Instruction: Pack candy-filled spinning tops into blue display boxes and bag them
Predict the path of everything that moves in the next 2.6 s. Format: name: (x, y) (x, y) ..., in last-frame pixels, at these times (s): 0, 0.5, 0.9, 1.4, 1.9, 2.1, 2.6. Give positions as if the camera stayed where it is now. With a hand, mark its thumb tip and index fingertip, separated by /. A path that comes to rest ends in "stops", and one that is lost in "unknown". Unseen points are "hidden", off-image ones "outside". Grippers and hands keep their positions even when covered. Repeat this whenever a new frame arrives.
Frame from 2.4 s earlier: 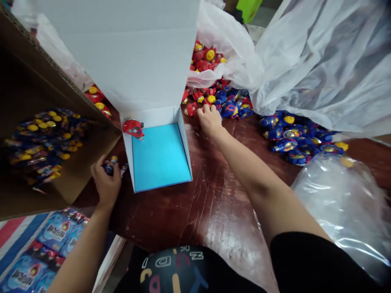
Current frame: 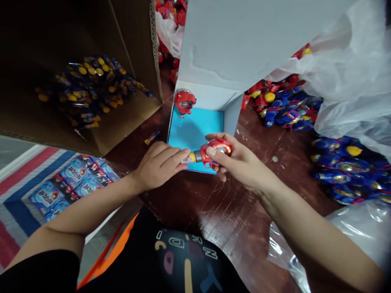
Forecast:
red spinning top toy: (216, 151) (186, 126) (187, 122) stops
red spinning top toy: (246, 102) (246, 102) (246, 102) (263, 106) (231, 179) (225, 178) (226, 173)
blue candy tube with yellow cap: (152, 138) (152, 138) (152, 138) (143, 132) (191, 173) (196, 178) (184, 173)
left hand: (185, 167)/(190, 151) (197, 171)/(205, 165) (176, 154)/(179, 144) (149, 135)/(143, 127) (202, 181)/(205, 172) (198, 183)/(206, 173) (191, 180)/(195, 169)
right hand: (209, 146)/(208, 136) (185, 134)/(176, 115) (202, 116)/(208, 92) (255, 110)/(262, 100) (216, 186)/(221, 174) (210, 177)/(214, 168) (221, 191)/(237, 147)

